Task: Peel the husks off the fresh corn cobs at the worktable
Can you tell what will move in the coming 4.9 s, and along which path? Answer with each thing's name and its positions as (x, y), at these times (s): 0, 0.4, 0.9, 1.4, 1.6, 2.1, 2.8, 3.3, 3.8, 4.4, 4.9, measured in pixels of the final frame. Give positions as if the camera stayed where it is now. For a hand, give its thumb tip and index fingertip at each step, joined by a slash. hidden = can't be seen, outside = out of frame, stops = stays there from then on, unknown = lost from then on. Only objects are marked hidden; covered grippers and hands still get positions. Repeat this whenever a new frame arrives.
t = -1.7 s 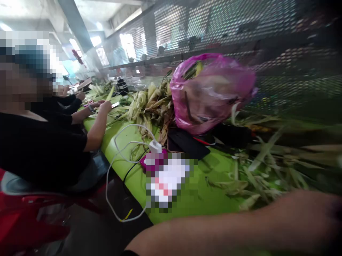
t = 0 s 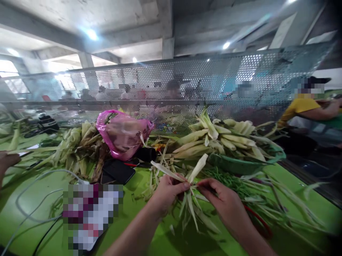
bunch of pale corn husk strips: (189, 186) (194, 193) (189, 188) (184, 187) (183, 187) (185, 188) (194, 191) (185, 184) (188, 189) (188, 187) (186, 186)
left hand: (195, 184)/(189, 187) (202, 195)/(198, 195) (195, 186)/(192, 189) (186, 178)/(185, 180) (184, 179)/(186, 180) (189, 180)/(188, 182) (198, 189)/(196, 187) (188, 181)/(185, 180) (194, 189)/(193, 192) (191, 181)/(191, 187) (188, 181)/(190, 187)
right hand: (199, 186)/(196, 188) (200, 185)/(198, 189) (197, 186)/(194, 187) (196, 194)/(188, 190) (193, 195)/(183, 190) (189, 199)/(185, 199) (198, 184)/(197, 183) (197, 191)/(195, 185) (198, 189)/(197, 190) (197, 190)/(199, 187) (199, 184)/(194, 180)

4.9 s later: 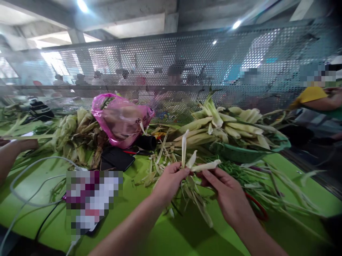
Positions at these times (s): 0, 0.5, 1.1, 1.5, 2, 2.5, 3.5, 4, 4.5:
bunch of pale corn husk strips: (188, 174) (196, 180) (195, 178) (199, 181) (195, 179) (195, 181) (197, 180) stops
left hand: (191, 169)/(192, 174) (196, 184)/(192, 190) (195, 177)/(190, 185) (201, 184)/(197, 193) (194, 178)/(194, 187) (199, 184)/(193, 179) (192, 179)/(198, 177) (195, 178)/(196, 176) (196, 178)/(195, 175)
right hand: (202, 171)/(196, 167) (200, 176)/(198, 175) (200, 174)/(202, 179) (203, 174)/(203, 172) (208, 173)/(207, 168) (201, 178)/(200, 182) (206, 178)/(206, 181) stops

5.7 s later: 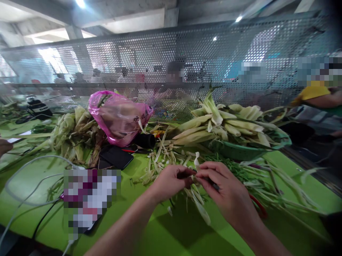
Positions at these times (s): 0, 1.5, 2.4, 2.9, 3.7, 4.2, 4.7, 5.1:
bunch of pale corn husk strips: (194, 178) (197, 175) (200, 177) (197, 178) (199, 180) (192, 175) (190, 171) (188, 170)
left hand: (195, 181)/(200, 178) (192, 177)/(197, 172) (204, 179)/(206, 184) (197, 183)/(200, 187) (205, 182)/(205, 186) (196, 168)/(197, 177) (195, 167)/(192, 171) (190, 164)/(191, 168)
right hand: (201, 176)/(197, 177) (205, 168)/(206, 171) (205, 170)/(205, 169) (208, 168)/(209, 169) (203, 170)/(199, 170) (209, 167)/(208, 165) (201, 172)/(204, 178) (197, 176)/(195, 173)

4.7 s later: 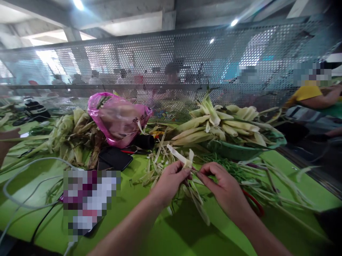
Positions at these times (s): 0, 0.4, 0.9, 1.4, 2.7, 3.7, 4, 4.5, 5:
bunch of pale corn husk strips: (189, 171) (187, 170) (186, 170) (189, 172) (187, 172) (197, 183) (199, 183) (187, 170) (186, 169)
left hand: (194, 167)/(191, 171) (189, 164)/(190, 168) (191, 165)/(195, 169) (194, 170)/(196, 175) (187, 163)/(190, 169) (202, 191)/(203, 192) (207, 190)/(208, 195) (189, 163)/(192, 163) (192, 167)/(192, 165)
right hand: (200, 172)/(203, 178) (195, 176)/(194, 173) (187, 177)/(189, 178) (194, 178)/(194, 183) (195, 172)/(196, 175) (200, 172)/(200, 175) (204, 168)/(203, 169) (190, 177)/(192, 178) (187, 180)/(191, 184)

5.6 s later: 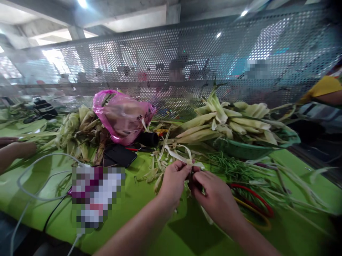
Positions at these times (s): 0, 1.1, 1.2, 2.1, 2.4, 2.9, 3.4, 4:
bunch of pale corn husk strips: (190, 169) (197, 174) (197, 174) (199, 176) (203, 179) (200, 180) (195, 175) (197, 174)
left hand: (197, 163)/(196, 164) (199, 165)/(196, 168) (198, 165)/(196, 168) (199, 170)/(198, 176) (208, 179)/(211, 181) (207, 185)/(208, 194) (200, 165)/(204, 171) (197, 165)/(194, 169)
right hand: (193, 182)/(197, 189) (199, 170)/(197, 171) (199, 170)/(197, 169) (206, 167)/(202, 169) (207, 168)/(209, 174) (202, 172)/(203, 174) (212, 166)/(213, 162) (200, 171)/(199, 171)

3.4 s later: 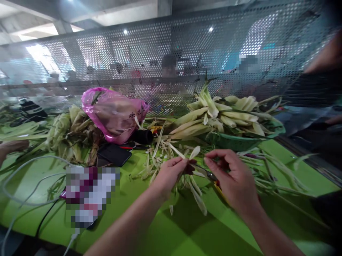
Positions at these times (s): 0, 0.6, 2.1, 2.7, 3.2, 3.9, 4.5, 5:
bunch of pale corn husk strips: (187, 169) (189, 168) (183, 163) (184, 165) (182, 166) (191, 168) (195, 169) (196, 172)
left hand: (192, 159)/(196, 165) (189, 159)/(187, 163) (184, 156)/(184, 156) (184, 154)/(186, 159) (181, 153)/(182, 160) (192, 160)/(190, 167) (198, 166)/(193, 171) (201, 169)/(196, 175)
right hand: (203, 159)/(204, 155) (191, 165)/(191, 165) (187, 169)/(187, 169) (186, 171)/(188, 173) (191, 171)/(194, 172) (195, 162)/(197, 164) stops

